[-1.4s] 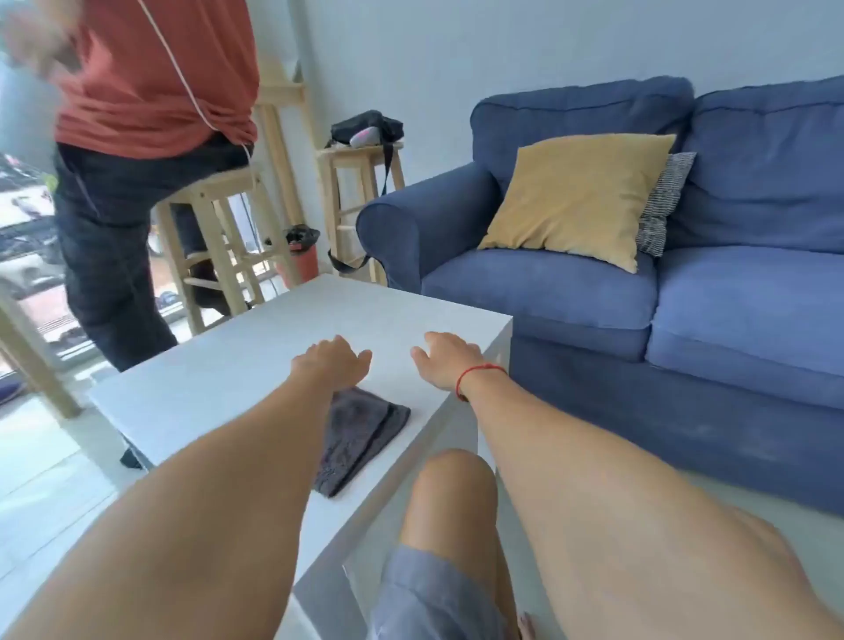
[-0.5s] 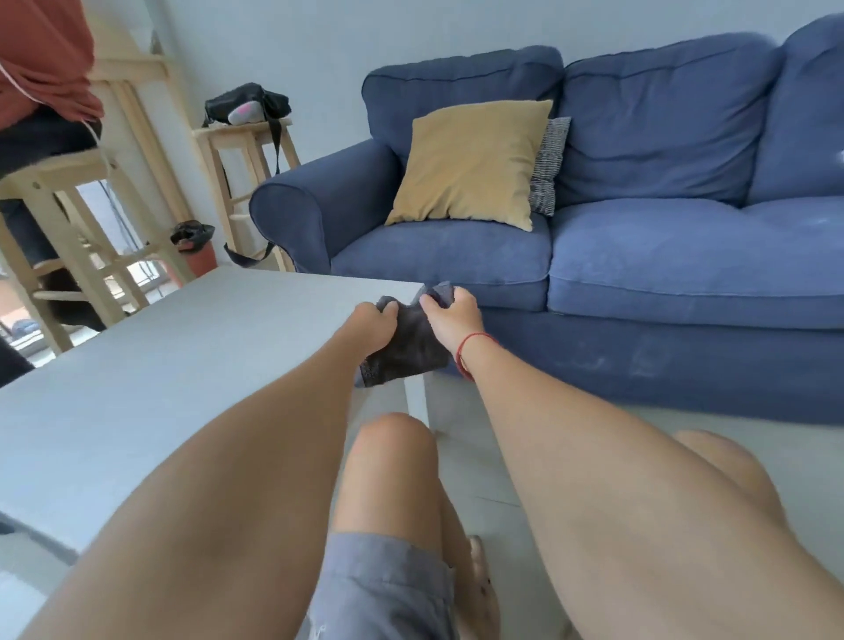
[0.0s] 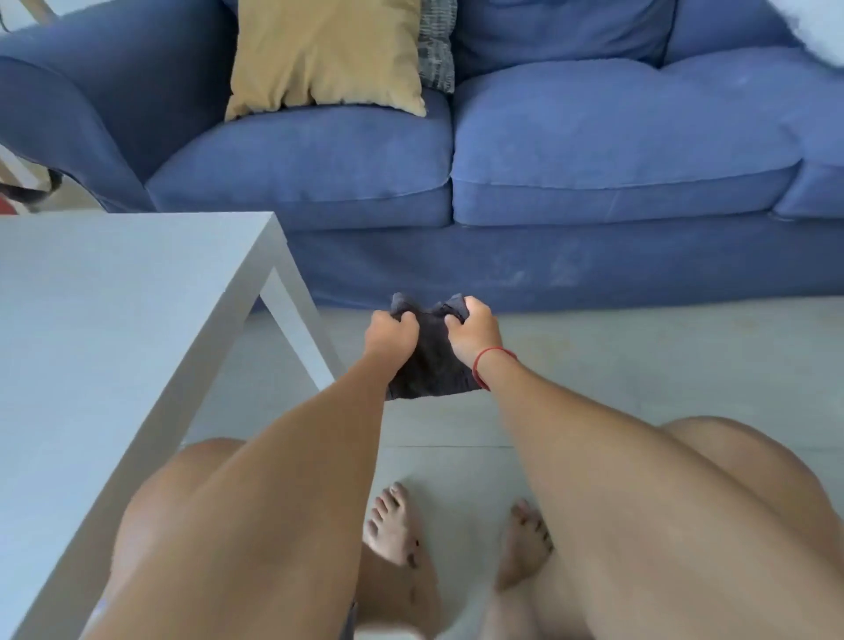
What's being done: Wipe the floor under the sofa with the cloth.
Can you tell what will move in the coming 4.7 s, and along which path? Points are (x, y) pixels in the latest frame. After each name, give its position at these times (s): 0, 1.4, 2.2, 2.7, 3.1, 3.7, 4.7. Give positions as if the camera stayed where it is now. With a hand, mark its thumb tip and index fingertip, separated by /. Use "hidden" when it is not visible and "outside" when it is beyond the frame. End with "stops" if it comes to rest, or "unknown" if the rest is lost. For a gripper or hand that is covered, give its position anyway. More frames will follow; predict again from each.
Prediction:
dark gray cloth: (431, 351) (444, 352) (434, 378) (437, 369) (515, 388) (476, 372) (492, 375)
left hand: (405, 316)/(393, 325) (389, 371)/(377, 354) (385, 373)/(370, 356) (385, 372)/(371, 356) (437, 361)/(422, 340) stops
right hand: (451, 316)/(451, 315) (412, 344)/(425, 329) (411, 376)/(407, 359) (415, 367)/(415, 352) (495, 375)/(499, 361) (454, 370)/(451, 355) (472, 373)/(471, 357)

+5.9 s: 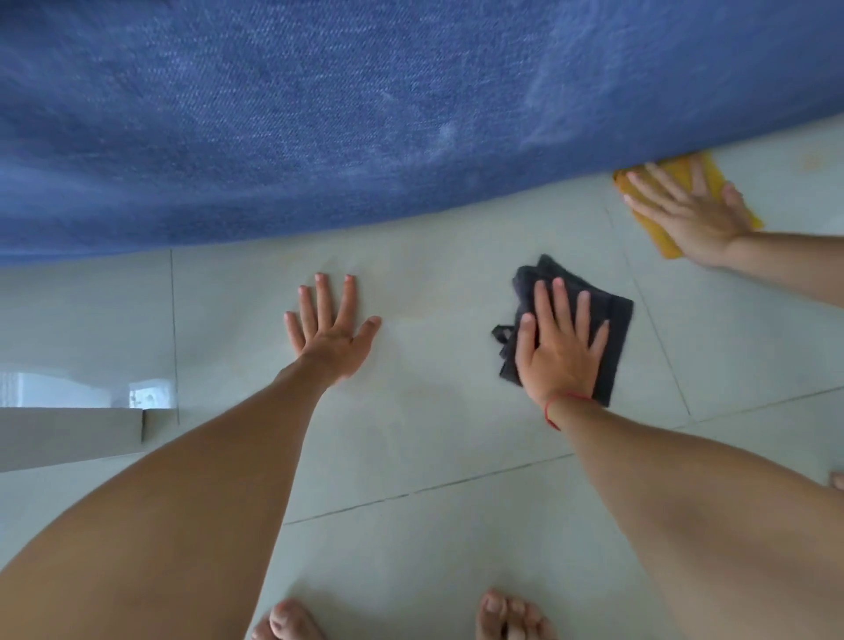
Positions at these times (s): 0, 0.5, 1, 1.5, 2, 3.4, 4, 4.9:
dark gray cloth: (566, 333) (463, 273) (530, 337) (411, 307) (394, 375) (314, 368) (363, 415) (339, 403)
left hand: (375, 318)/(349, 277) (363, 318)/(347, 276) (341, 323)/(322, 279) (249, 372)/(218, 340) (224, 407)/(171, 379) (226, 419)/(181, 387) (240, 413)/(195, 381) (303, 376)/(276, 386)
right hand: (528, 321)/(541, 289) (418, 271)/(420, 240) (494, 333)/(497, 300) (361, 309)/(367, 275) (362, 388)/(356, 353) (276, 384)/(263, 350) (333, 440)/(321, 406) (359, 381)/(405, 353)

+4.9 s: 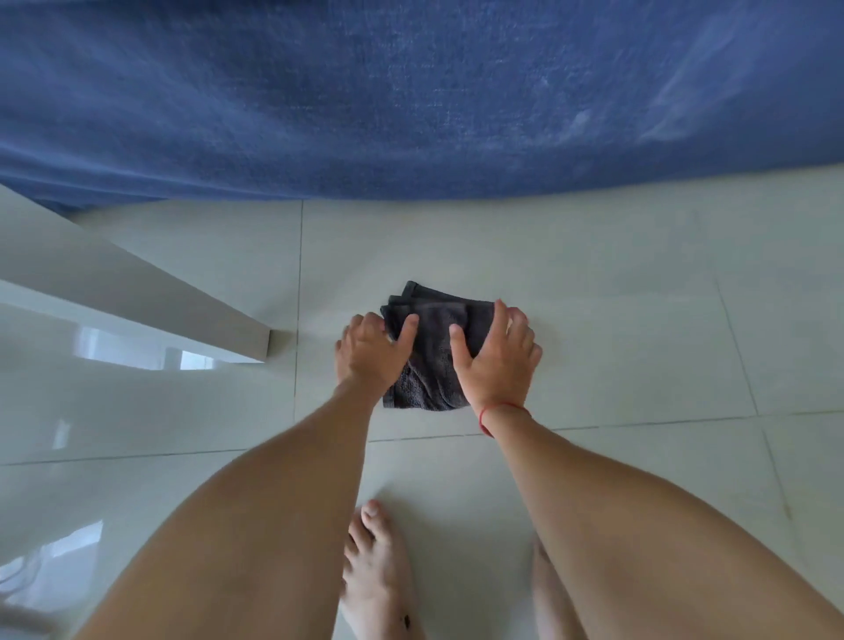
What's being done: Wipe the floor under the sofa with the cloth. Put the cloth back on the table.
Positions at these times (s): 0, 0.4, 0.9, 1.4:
dark gray cloth: (435, 347) (439, 347) (444, 420) (455, 275)
left hand: (411, 317)/(381, 326) (426, 331)/(393, 324) (433, 408)/(398, 396) (412, 205)/(340, 204)
right hand: (458, 329)/(497, 313) (451, 336)/(478, 334) (465, 412)/(476, 400) (547, 195)/(551, 193)

